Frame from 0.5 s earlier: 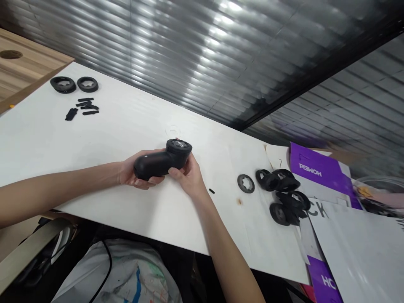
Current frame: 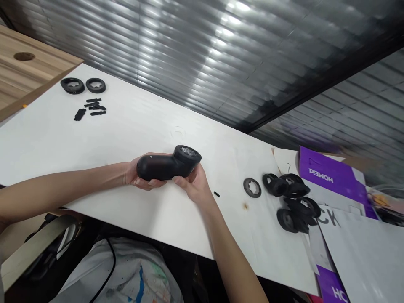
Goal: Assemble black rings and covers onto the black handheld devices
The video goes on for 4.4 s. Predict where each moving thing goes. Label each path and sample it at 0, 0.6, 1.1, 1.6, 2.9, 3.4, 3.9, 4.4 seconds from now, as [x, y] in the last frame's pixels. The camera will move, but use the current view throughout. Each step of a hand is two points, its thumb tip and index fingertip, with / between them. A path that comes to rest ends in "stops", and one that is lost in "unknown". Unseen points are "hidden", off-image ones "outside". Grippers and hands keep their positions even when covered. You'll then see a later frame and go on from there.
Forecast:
black handheld lint remover: [168, 165] [170, 150] [170, 165] [168, 160] [170, 161] [167, 153] [167, 152] [164, 145]
translucent dark curved cover: hidden hidden [189, 161] [194, 163] [217, 153] [207, 144] [193, 150] [190, 154]
left hand: [176, 156]/[176, 181] [179, 167]/[173, 142] [177, 184]/[183, 142] [178, 186]/[184, 137] [175, 181]/[181, 158] [176, 165]/[177, 151] [175, 163]/[179, 148] [170, 146]/[175, 143]
right hand: [170, 179]/[175, 156] [192, 149]/[181, 149] [184, 156]/[186, 161] [195, 148]/[191, 162] [231, 146]/[216, 162] [219, 149]/[210, 154] [211, 153]/[198, 144] [209, 157]/[195, 148]

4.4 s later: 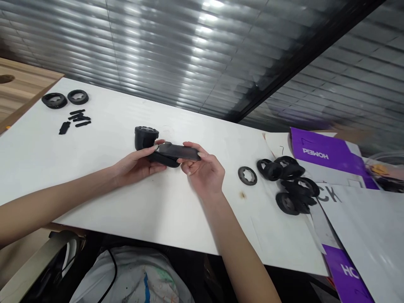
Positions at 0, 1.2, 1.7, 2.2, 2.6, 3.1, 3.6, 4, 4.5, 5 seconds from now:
black handheld lint remover: [153, 146] [150, 146] [152, 147] [154, 149] [154, 149] [157, 152] [157, 154] [166, 157] [163, 158] [161, 149]
translucent dark curved cover: [179, 151] [177, 152] [171, 155] [168, 156] [164, 155] hidden hidden hidden hidden hidden
left hand: [159, 147]/[164, 142] [155, 143]/[159, 136] [156, 146]/[160, 134] [159, 150]/[162, 132] [161, 157]/[164, 141] [159, 146]/[165, 150] [163, 157]/[161, 142] [168, 178]/[167, 144] [171, 173]/[168, 148] [166, 171]/[163, 137]
right hand: [197, 152]/[183, 145] [190, 151]/[180, 145] [185, 153]/[174, 146] [179, 152]/[171, 146] [174, 151]/[168, 150] [178, 152]/[171, 146] [180, 159]/[177, 135] [193, 149]/[179, 136] [184, 154]/[176, 136] [189, 156]/[179, 132]

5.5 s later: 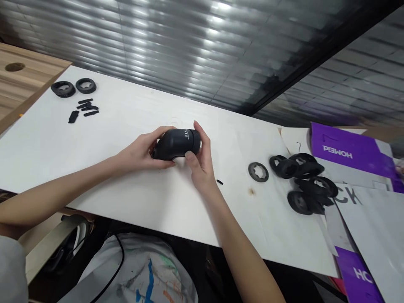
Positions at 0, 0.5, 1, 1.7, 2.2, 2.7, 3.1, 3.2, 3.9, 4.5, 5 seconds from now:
black handheld lint remover: [176, 144] [174, 147] [173, 146] [174, 155] [183, 162] [177, 157] [178, 154] [180, 153] [185, 151] [183, 152] [181, 162]
left hand: [174, 164]/[178, 133] [172, 167]/[176, 137] [171, 174]/[178, 131] [169, 195]/[177, 126] [169, 181]/[189, 148] [167, 185]/[186, 134] [172, 191]/[180, 127] [172, 189]/[181, 129] [173, 182]/[184, 140] [171, 179]/[186, 137] [170, 183]/[186, 149]
right hand: [186, 149]/[188, 123] [179, 159]/[187, 133] [166, 166]/[184, 124] [170, 160]/[182, 126] [167, 181]/[189, 149] [170, 167]/[187, 139] [179, 151]/[190, 133] [180, 151]/[191, 132] [180, 153]/[197, 137] [190, 138]/[190, 142] [186, 140]/[183, 145]

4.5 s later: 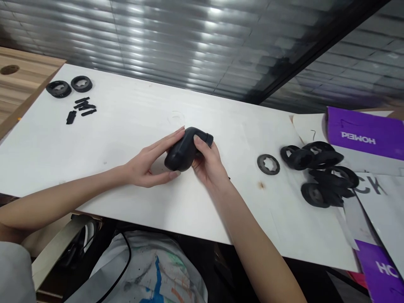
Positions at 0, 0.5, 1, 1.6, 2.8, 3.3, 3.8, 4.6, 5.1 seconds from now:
black handheld lint remover: [186, 148] [184, 159] [183, 158] [184, 140] [167, 138] [173, 143] [173, 143] [166, 136] [164, 136]
left hand: [174, 176]/[188, 132] [174, 181]/[189, 145] [175, 183]/[185, 144] [168, 137]/[179, 127] [170, 129]/[182, 150] [182, 171]/[188, 151] [183, 178]/[185, 154] [176, 143]/[182, 150] [169, 127]/[187, 151]
right hand: [193, 132]/[193, 137] [188, 135]/[185, 140] [187, 133]/[179, 144] [216, 122]/[196, 134] [162, 170]/[170, 135] [174, 154]/[181, 121] [176, 150]/[181, 124] [163, 164]/[176, 119] [163, 161]/[175, 126]

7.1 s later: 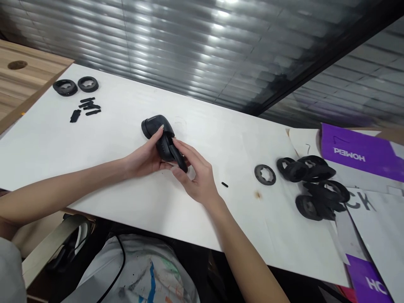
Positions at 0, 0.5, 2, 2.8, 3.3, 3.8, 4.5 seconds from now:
black handheld lint remover: [160, 136] [162, 137] [167, 143] [167, 144] [169, 143] [169, 143] [165, 140]
left hand: [166, 123]/[184, 147] [167, 122]/[186, 151] [174, 128]/[188, 158] [174, 132]/[189, 154] [174, 133]/[188, 162] [173, 132]/[187, 157] [168, 126]/[189, 149]
right hand: [169, 165]/[168, 142] [168, 171]/[171, 140] [158, 184]/[173, 148] [161, 181]/[169, 144] [157, 186]/[177, 134] [162, 182]/[173, 145] [165, 174]/[172, 142]

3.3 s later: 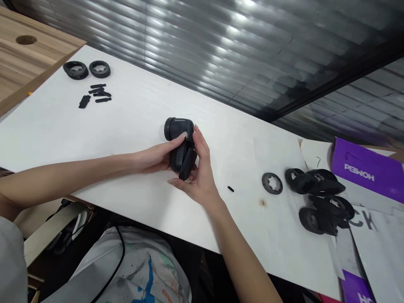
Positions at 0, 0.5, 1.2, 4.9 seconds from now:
black handheld lint remover: [179, 141] [179, 140] [176, 136] outside
black battery cover: [188, 163] [186, 160] [186, 156] hidden
left hand: [187, 131]/[197, 162] [186, 129]/[197, 157] [181, 123]/[199, 149] unknown
right hand: [163, 183]/[190, 132] [168, 179]/[185, 143] [172, 172]/[185, 140] outside

